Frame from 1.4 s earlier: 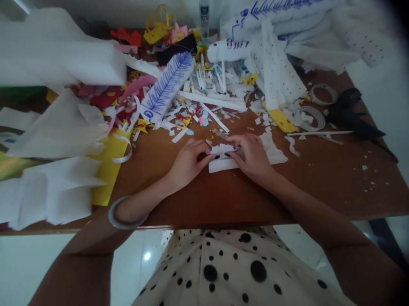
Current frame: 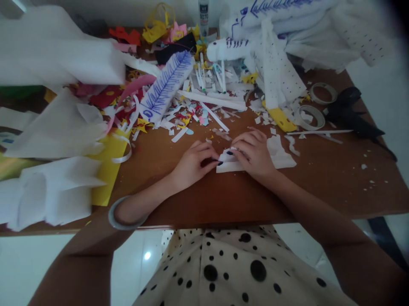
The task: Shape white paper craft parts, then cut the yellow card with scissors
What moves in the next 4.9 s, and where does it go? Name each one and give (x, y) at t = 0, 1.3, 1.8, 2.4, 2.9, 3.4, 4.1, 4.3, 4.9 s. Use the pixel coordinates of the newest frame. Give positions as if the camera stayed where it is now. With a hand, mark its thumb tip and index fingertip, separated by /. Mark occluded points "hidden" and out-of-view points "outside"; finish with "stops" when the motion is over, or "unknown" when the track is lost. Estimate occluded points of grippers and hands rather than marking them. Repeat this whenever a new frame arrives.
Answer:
white paper strip with torn edge: (254, 156) (253, 151) (253, 152) (250, 151) (248, 151) (248, 151) (248, 151) (250, 152) (252, 154)
left hand: (220, 162)/(219, 162) (220, 160)/(221, 159) (219, 159)/(221, 157) (219, 156)/(217, 156) (213, 156)/(212, 160) (217, 155)/(216, 155) (217, 155)/(215, 157) (219, 157)/(219, 156) (220, 162)/(222, 163)
right hand: (230, 150)/(231, 153) (228, 156)/(224, 153) (230, 157)/(222, 153) (229, 159)/(216, 152) (229, 160)/(215, 152) (230, 159)/(216, 148) (230, 159)/(216, 151) (231, 157)/(218, 151) (229, 159)/(223, 159)

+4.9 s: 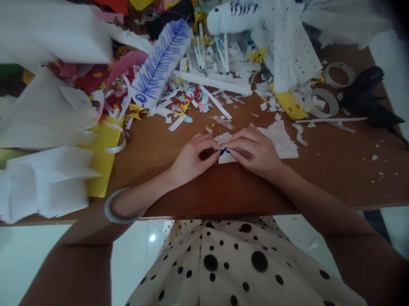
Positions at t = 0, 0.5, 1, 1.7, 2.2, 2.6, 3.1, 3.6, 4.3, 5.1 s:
white paper strip with torn edge: (257, 144) (257, 145) (256, 145) (257, 145) (258, 146) (258, 145) (250, 143) (254, 139) (250, 141) (245, 137)
left hand: (221, 153)/(223, 154) (220, 153)/(222, 154) (221, 154)/(223, 155) (221, 155)/(223, 155) (218, 156)/(219, 157) (217, 151)/(217, 153) (217, 146)/(213, 149) (218, 142)/(220, 145) (218, 150)/(227, 142) (221, 147)/(222, 137)
right hand: (231, 149)/(225, 150) (231, 150)/(223, 149) (233, 149)/(225, 150) (231, 150)/(226, 150) (236, 144)/(230, 145) (295, 98)/(296, 100) (254, 134)/(266, 114) (243, 146)/(238, 150) (233, 145)/(235, 145) (285, 153)/(279, 143)

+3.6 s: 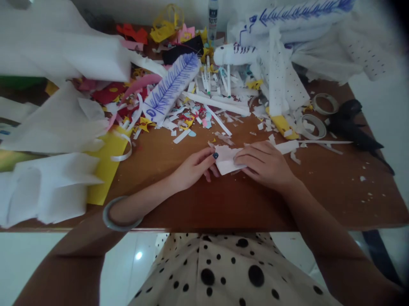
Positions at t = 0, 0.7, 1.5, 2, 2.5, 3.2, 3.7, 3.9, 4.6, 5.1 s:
white paper strip with torn edge: (252, 156) (248, 158) (244, 154) (252, 148) (253, 142) (272, 138) (261, 133) (261, 131) (260, 142) (252, 132)
left hand: (220, 157)/(222, 159) (219, 164)/(228, 156) (222, 161)/(223, 152) (222, 159)/(221, 148) (220, 154)/(218, 148) (217, 158)/(212, 163) (213, 154)/(203, 163) (215, 155)/(204, 162) (209, 150)/(203, 164) (205, 150)/(200, 161)
right hand: (243, 161)/(238, 165) (233, 160)/(235, 159) (279, 171)/(275, 162) unknown

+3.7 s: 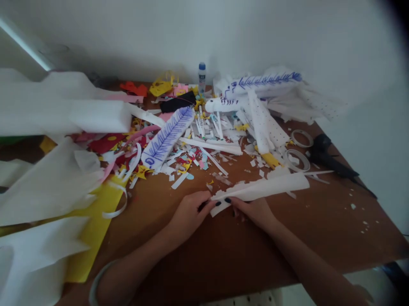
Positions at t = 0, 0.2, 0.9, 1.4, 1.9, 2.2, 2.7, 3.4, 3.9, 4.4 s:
white paper strip with torn edge: (261, 189) (261, 186) (261, 198) (253, 189) (236, 196) (236, 191) (239, 208) stops
white tape roll: (297, 161) (297, 161) (297, 161) (297, 161) (299, 160) (310, 151) (232, 189) (233, 190) (226, 197) (228, 203)
left hand: (216, 202)/(207, 212) (217, 202)/(207, 209) (212, 198)/(206, 213) (208, 198)/(203, 209) (206, 195)/(202, 204) (204, 193)/(205, 185) (214, 208)/(219, 190) (216, 210)/(215, 204) (216, 207)/(215, 204) (218, 210)/(219, 212)
right hand: (228, 197)/(237, 213) (234, 191)/(243, 208) (233, 196)/(239, 212) (239, 187)/(239, 193) (298, 168)/(297, 169) (305, 163)/(303, 160) (239, 202)/(235, 200) (235, 203)/(232, 200) (231, 210)/(226, 207) (227, 209)/(219, 207)

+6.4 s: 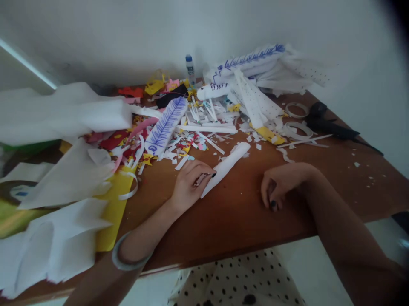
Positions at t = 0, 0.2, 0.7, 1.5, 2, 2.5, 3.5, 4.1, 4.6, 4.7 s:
white paper strip with torn edge: (226, 167) (226, 167) (226, 163) (224, 164) (223, 167) (223, 166) (225, 167) (218, 145) (238, 147) (232, 144)
left hand: (211, 175)/(214, 175) (209, 175)/(215, 172) (213, 182)/(229, 176) (215, 188)/(223, 162) (211, 171)/(211, 170) (215, 177)/(215, 180) (217, 183)/(207, 175) (205, 168)/(199, 156) (215, 172)/(214, 169) (213, 169)/(212, 166)
right hand: (272, 200)/(268, 203) (270, 138)/(268, 140) (230, 173)/(227, 172) (233, 172)/(232, 172) (228, 180)/(215, 168) (230, 175)/(224, 166) (239, 161)/(238, 162) (231, 177)/(226, 174) (236, 163)/(233, 160) (235, 165)/(233, 166)

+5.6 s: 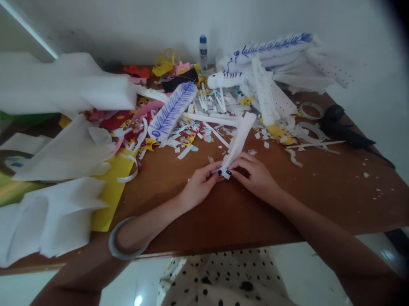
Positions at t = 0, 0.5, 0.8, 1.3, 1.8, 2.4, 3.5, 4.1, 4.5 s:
white paper strip with torn edge: (238, 143) (239, 143) (240, 141) (243, 137) (240, 140) (258, 146) (263, 156) (256, 151) (259, 151)
left hand: (228, 173)/(233, 166) (227, 173)/(233, 164) (224, 173)/(232, 164) (219, 175)/(230, 165) (223, 171)/(227, 161) (223, 173)/(216, 178) (223, 171)/(218, 180) (226, 176)/(223, 174) (219, 167)/(212, 173)
right hand: (232, 171)/(229, 173) (229, 172)/(230, 174) (228, 170)/(232, 174) (227, 170)/(235, 173) (238, 159)/(238, 147) (235, 163)/(236, 157) (235, 164)/(238, 166) (236, 160)/(239, 166) (238, 160)/(240, 166)

